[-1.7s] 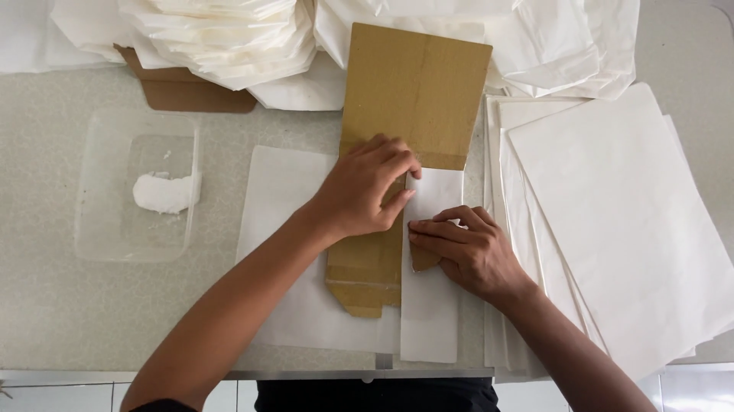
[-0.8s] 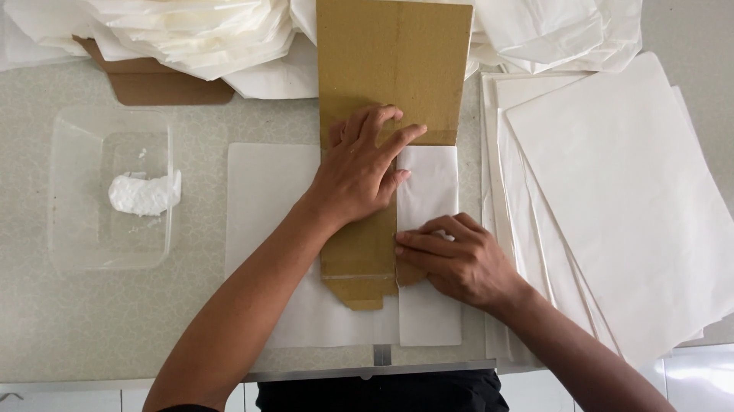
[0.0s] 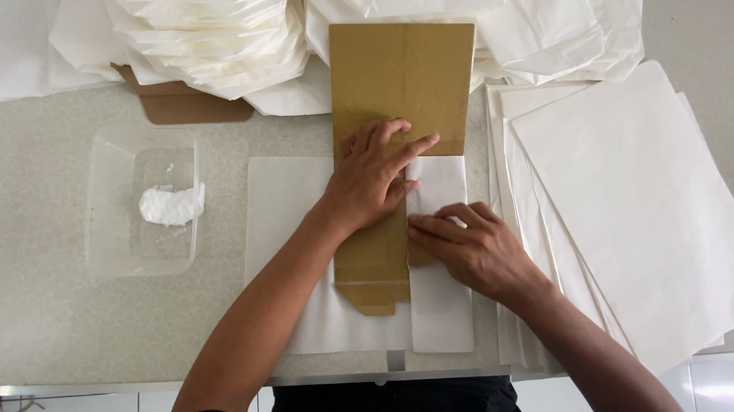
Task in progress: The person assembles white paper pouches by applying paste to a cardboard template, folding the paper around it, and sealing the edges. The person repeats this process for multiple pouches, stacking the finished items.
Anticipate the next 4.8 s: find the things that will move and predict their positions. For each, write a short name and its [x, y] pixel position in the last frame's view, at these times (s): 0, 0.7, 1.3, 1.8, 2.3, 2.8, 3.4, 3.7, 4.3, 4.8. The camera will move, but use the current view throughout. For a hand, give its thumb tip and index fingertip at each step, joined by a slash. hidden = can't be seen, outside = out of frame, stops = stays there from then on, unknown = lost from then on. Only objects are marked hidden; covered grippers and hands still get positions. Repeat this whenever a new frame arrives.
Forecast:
white paper sheet: [439, 269] [446, 281] [440, 213] [434, 269] [434, 278] [432, 242] [430, 252] [433, 258] [433, 253] [433, 260]
small brown cardboard paste spreader: [421, 246] [271, 206] [120, 178] [368, 193] [431, 257] [423, 267] [418, 310] [420, 339] [418, 297] [422, 349]
left hand: [415, 182]/[431, 141] [427, 171]/[441, 137] [422, 176]/[436, 134] [414, 199]/[420, 137] [409, 186]/[425, 143] stops
right hand: [434, 237]/[415, 236] [280, 219]/[265, 197] [121, 177]/[105, 165] [354, 209]/[340, 187] [433, 242]/[415, 253] [437, 264]/[414, 271] [419, 298]/[405, 294] [410, 329]/[402, 327] [420, 293]/[411, 291] [427, 356]/[421, 350]

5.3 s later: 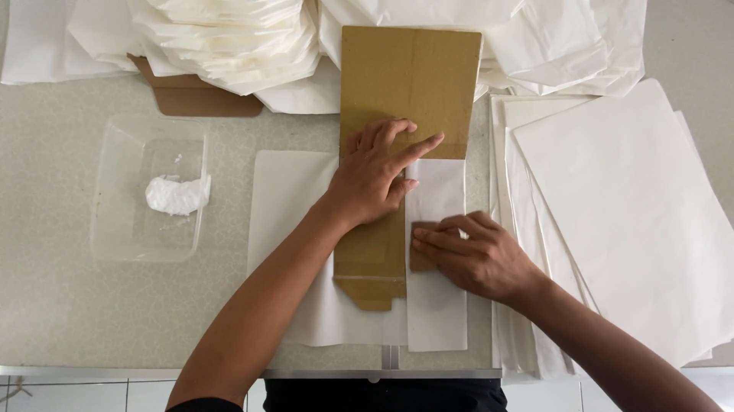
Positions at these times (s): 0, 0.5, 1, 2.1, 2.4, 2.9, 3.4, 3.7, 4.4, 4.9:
white paper sheet: [437, 272] [437, 246] [441, 255] [442, 256] [438, 230] [451, 296] [448, 209] [451, 208] [437, 247] [436, 251]
small brown cardboard paste spreader: [423, 247] [425, 315] [423, 206] [421, 217] [432, 263] [296, 221] [156, 190] [151, 157] [432, 300] [427, 342]
left hand: [413, 181]/[436, 140] [395, 171]/[439, 133] [405, 155]/[417, 157] [419, 184]/[395, 171] [413, 182]/[398, 172] [422, 175]/[438, 160] [422, 186]/[435, 157] [425, 184]/[433, 156] [412, 191]/[422, 153] [415, 195]/[425, 139]
right hand: [434, 250]/[422, 248] [427, 313]/[414, 315] [439, 201]/[422, 199] [429, 216]/[419, 216] [435, 267]/[432, 264] [325, 213]/[303, 189] [162, 183]/[168, 188] [170, 159]/[170, 151] [451, 280]/[428, 291] [425, 331]/[415, 331]

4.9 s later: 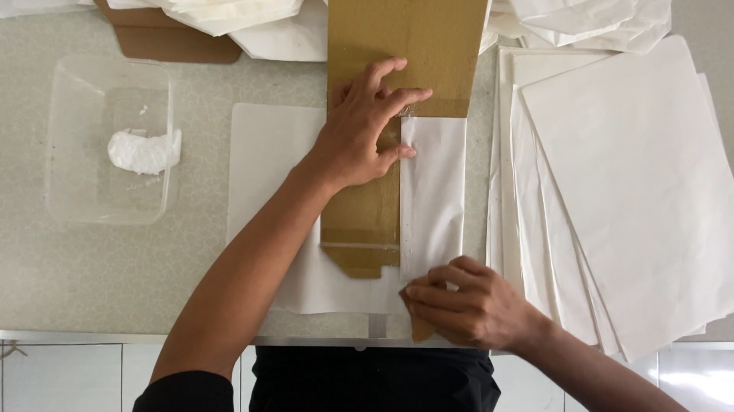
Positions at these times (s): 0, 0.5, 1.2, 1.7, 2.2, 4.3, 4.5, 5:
tan cardboard template: [397, 114] [399, 117] [401, 115] [402, 116] [402, 119] [411, 113] [413, 121] [413, 121]
white paper sheet: [432, 220] [432, 218] [438, 215] [438, 215] [438, 218] [410, 214] stops
small brown cardboard paste spreader: [419, 312] [414, 268] [413, 269] [429, 326] [425, 169] [136, 190] [137, 196] [142, 212]
left hand: [412, 159]/[426, 95] [412, 159]/[426, 100] [415, 157]/[427, 97] [413, 156]/[426, 95] [397, 148]/[428, 90] [410, 130]/[392, 134] [393, 95]/[398, 97] [324, 81]/[306, 100]
right hand: [417, 302]/[407, 301] [419, 260]/[406, 261] [417, 265]/[409, 266] [417, 323]/[411, 322] [438, 164]/[421, 166] [153, 177]/[123, 173] [117, 210]/[99, 220] [596, 14]/[563, 76]

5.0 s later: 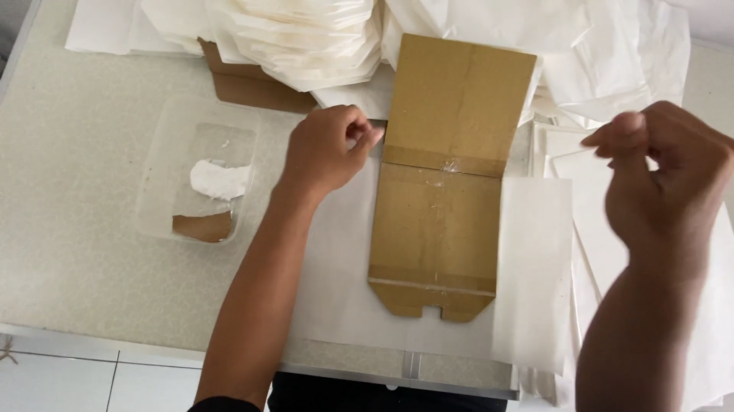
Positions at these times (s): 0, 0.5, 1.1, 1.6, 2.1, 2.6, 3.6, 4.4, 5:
tan cardboard template: [443, 171] [443, 171] [443, 171] [443, 171] [450, 171] [441, 170] [430, 160] [431, 155] [434, 156]
white paper sheet: [505, 269] [529, 267] [503, 269] [492, 274] [464, 281] [429, 282] [444, 255] stops
left hand: [377, 131]/[358, 145] [369, 168]/[347, 165] [361, 155]/[364, 148] [353, 181]/[383, 177] [406, 181]/[398, 176] [418, 177]/[412, 178] [421, 171]/[417, 171] [430, 184]/[429, 174] [468, 305]/[468, 226]
right hand: [623, 109]/[593, 152] [555, 188]/[547, 182] [553, 151]/[512, 155] [493, 209]/[490, 185] [481, 188]/[479, 175] [466, 189]/[469, 178] [456, 165]/[469, 175] stops

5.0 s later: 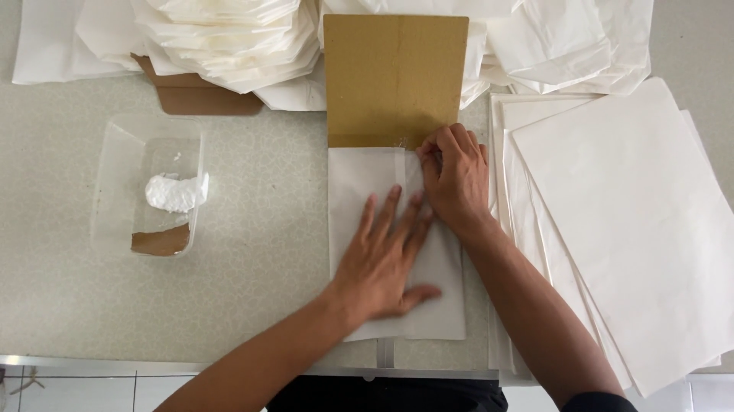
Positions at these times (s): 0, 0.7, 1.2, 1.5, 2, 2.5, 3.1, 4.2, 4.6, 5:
white paper sheet: [396, 246] [400, 246] [404, 244] [403, 243] [403, 244] [406, 246] [394, 242] [390, 243] [390, 237] [381, 238]
left hand: [439, 293]/[432, 212] [465, 368]/[479, 299] [388, 186]/[404, 159] [414, 220]/[403, 151] [433, 273]/[416, 175] [396, 196]/[403, 174] [365, 178]/[371, 162] [424, 196]/[445, 156] [428, 197]/[449, 159] [380, 120]/[357, 67]
right hand: [421, 152]/[428, 155] [431, 153]/[430, 154] [434, 146]/[411, 146] [437, 139]/[419, 126] [434, 141]/[426, 121] [434, 145]/[427, 137] [319, 299]/[328, 270] [403, 297]/[414, 231] [439, 368]/[421, 298] [434, 168]/[453, 116]

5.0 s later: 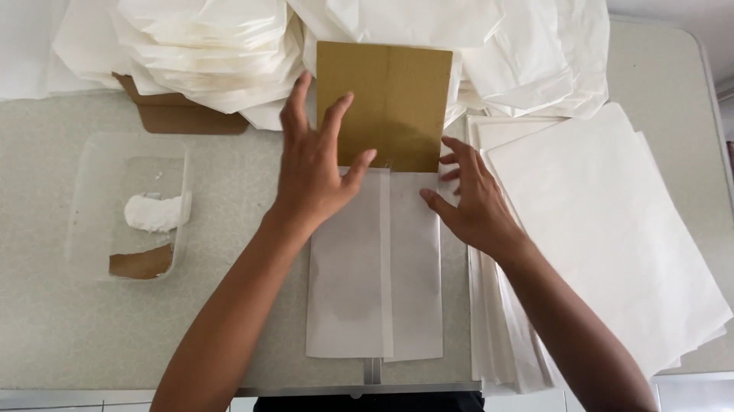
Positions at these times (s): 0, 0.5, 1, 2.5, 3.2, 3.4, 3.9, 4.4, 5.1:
tan cardboard template: [377, 166] [380, 164] [362, 200] [395, 311] [405, 325] [405, 324] [404, 323] [405, 325] [394, 339]
white paper sheet: [375, 263] [379, 264] [388, 312] [402, 200] [417, 220] [415, 219] [415, 218] [415, 222] [424, 214]
left hand: [373, 149]/[351, 98] [342, 150]/[287, 101] [248, 137]/[280, 109] [369, 160]/[373, 157] [391, 201]/[397, 171] [388, 200]/[394, 172] [386, 200]/[391, 174] [386, 198]/[391, 173] [386, 190]/[391, 164]
right hand: [426, 194]/[443, 143] [435, 166]/[458, 125] [444, 160]/[443, 120] [337, 321]/[339, 283] [417, 127]/[421, 111] [425, 135]/[422, 117] [431, 126]/[427, 119] [441, 136]/[433, 117] [190, 294]/[166, 262]

